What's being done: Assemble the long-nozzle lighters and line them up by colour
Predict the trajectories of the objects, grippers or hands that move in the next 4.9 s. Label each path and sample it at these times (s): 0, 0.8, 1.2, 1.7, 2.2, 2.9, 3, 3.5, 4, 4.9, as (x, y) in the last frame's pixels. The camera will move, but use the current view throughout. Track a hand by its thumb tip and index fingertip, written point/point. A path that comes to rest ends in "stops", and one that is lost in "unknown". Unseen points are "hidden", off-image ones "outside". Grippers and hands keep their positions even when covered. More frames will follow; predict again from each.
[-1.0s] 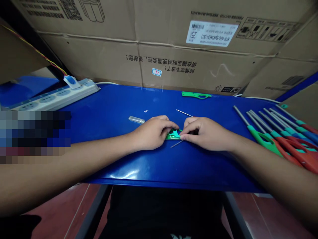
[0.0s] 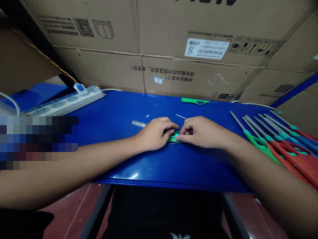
clear gas tank: (139, 124) (139, 124) (139, 124) (139, 124) (139, 124) (139, 124) (140, 136) (164, 136) stops
left hand: (173, 129)/(181, 129) (149, 118)/(146, 115) (148, 119)/(148, 119) (150, 123)/(147, 122) (158, 119)/(158, 118) (165, 130)/(162, 124) (149, 140)/(145, 130) (165, 143)/(172, 139) (166, 135)/(174, 135) (163, 131)/(173, 136)
right hand: (177, 138)/(182, 139) (182, 123)/(181, 124) (182, 125)/(180, 126) (179, 129)/(177, 129) (172, 128)/(171, 127) (178, 124)/(179, 128) (182, 123)/(184, 127) (177, 137)/(177, 140) (178, 140)/(177, 143) (178, 140)/(176, 145)

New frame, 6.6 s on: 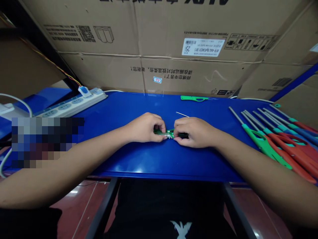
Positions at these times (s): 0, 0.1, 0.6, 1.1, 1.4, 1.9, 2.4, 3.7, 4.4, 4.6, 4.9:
left hand: (165, 138)/(165, 135) (165, 138)/(164, 135) (165, 137)/(169, 134) (166, 138)/(171, 135) (166, 137)/(171, 135) (167, 137)/(171, 135) (169, 137)/(171, 137) (159, 112)/(158, 113) (164, 132)/(164, 132) (163, 131)/(162, 133) (167, 134)/(164, 133)
right hand: (176, 140)/(175, 140) (176, 140)/(175, 138) (177, 136)/(175, 136) (178, 136)/(175, 136) (178, 135)/(175, 136) (177, 135)/(175, 137) (177, 135)/(174, 137) (178, 133)/(175, 135) (174, 133)/(172, 135) stops

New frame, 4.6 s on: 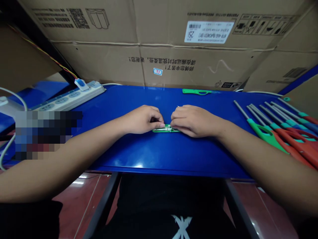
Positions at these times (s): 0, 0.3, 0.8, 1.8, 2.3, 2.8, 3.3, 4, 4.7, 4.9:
green long-nozzle lighter body: (171, 129) (171, 129) (171, 129) (173, 127) (172, 129) (176, 128) (176, 128) (178, 129) (181, 129) (181, 129)
left hand: (163, 126)/(162, 127) (167, 128)/(165, 128) (167, 127)/(165, 128) (168, 130)/(164, 129) (166, 129)/(164, 128) (148, 107)/(146, 107) (150, 123)/(147, 124) (171, 132)/(174, 132) stops
right hand: (175, 127)/(173, 129) (173, 126)/(173, 127) (179, 131)/(171, 129) (180, 130)/(171, 129) (179, 133)/(168, 130) (188, 118)/(181, 113) (198, 122)/(196, 122) (186, 133)/(187, 133) (195, 131)/(191, 132) (195, 130)/(192, 132)

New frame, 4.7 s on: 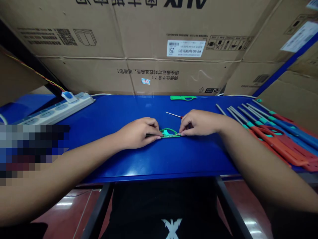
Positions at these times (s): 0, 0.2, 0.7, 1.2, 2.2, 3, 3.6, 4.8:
green long-nozzle lighter body: (169, 134) (169, 134) (169, 133) (170, 132) (167, 133) (165, 133) (163, 135) (163, 130)
green lighter cover half: (183, 98) (183, 98) (183, 98) (183, 98) (160, 127) (158, 132) (160, 133) (159, 129)
left hand: (159, 138)/(164, 137) (159, 138)/(164, 137) (159, 137)/(164, 137) (159, 138)/(164, 137) (158, 132)/(159, 123) (151, 117)/(150, 123) (155, 137)/(157, 132) (158, 134)/(151, 135)
right hand: (182, 135)/(180, 136) (182, 134)/(180, 136) (182, 133)/(181, 135) (185, 108)/(183, 109) (166, 118)/(167, 122) (166, 137)/(159, 128) (168, 138)/(162, 130) (169, 130)/(166, 129)

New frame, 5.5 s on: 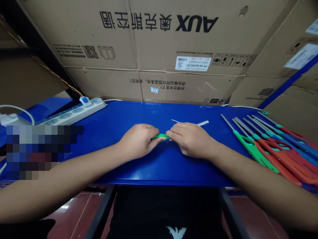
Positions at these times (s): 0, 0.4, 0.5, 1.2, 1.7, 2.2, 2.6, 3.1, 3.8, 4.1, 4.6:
green long-nozzle lighter body: (165, 137) (156, 117) (154, 115) (157, 143) (157, 146) (159, 144) (162, 144) (163, 143) (163, 143) (163, 143) (171, 143)
green lighter cover half: (162, 136) (149, 128) (150, 128) (165, 146) (163, 148) (164, 145) (169, 145) (171, 143) (171, 144) (171, 144) (174, 143)
left hand: (166, 138)/(155, 141) (160, 116)/(151, 127) (157, 110)/(153, 122) (164, 146)/(166, 139) (160, 153)/(162, 146) (160, 148)/(162, 142) (165, 143)/(167, 140) (155, 134)/(153, 132) (169, 128)/(169, 130) (169, 128)/(174, 128) (172, 139)/(175, 138)
right hand: (172, 139)/(167, 136) (176, 125)/(173, 120) (167, 130)/(172, 129) (175, 152)/(181, 152) (169, 160)/(179, 150) (175, 152)/(172, 144) (182, 149)/(180, 145) (178, 137)/(176, 134) (170, 129)/(169, 131) (174, 124)/(171, 126) (176, 133)/(177, 132)

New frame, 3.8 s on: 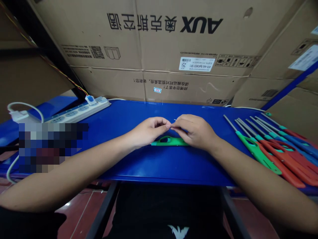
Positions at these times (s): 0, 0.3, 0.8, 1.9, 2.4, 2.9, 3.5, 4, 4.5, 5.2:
green long-nozzle lighter body: (165, 142) (165, 142) (174, 142) (157, 137) (157, 137) (157, 137) (157, 137) (164, 138) stops
green lighter cover half: (173, 143) (173, 143) (177, 142) (162, 138) (162, 138) (162, 138) (162, 138) (168, 140) stops
small screwdriver: (178, 122) (178, 122) (178, 122) (178, 122) (178, 122) (178, 122) (178, 122) (178, 122) (178, 122) (185, 125)
left hand: (172, 127)/(172, 130) (173, 127)/(177, 128) (174, 138)/(178, 138) (158, 142)/(163, 136) (158, 142)/(163, 136) (158, 142)/(163, 136) (162, 144)/(165, 135) (174, 147)/(173, 137) (174, 146)/(174, 138) (176, 144)/(175, 136)
right hand: (173, 128)/(172, 131) (177, 124)/(174, 125) (179, 132)/(180, 131) (176, 136)/(170, 136) (177, 135)/(172, 135) (179, 137)/(173, 136) (180, 140)/(175, 139) (180, 140)/(174, 139) (179, 142)/(176, 143) (195, 132)/(195, 128)

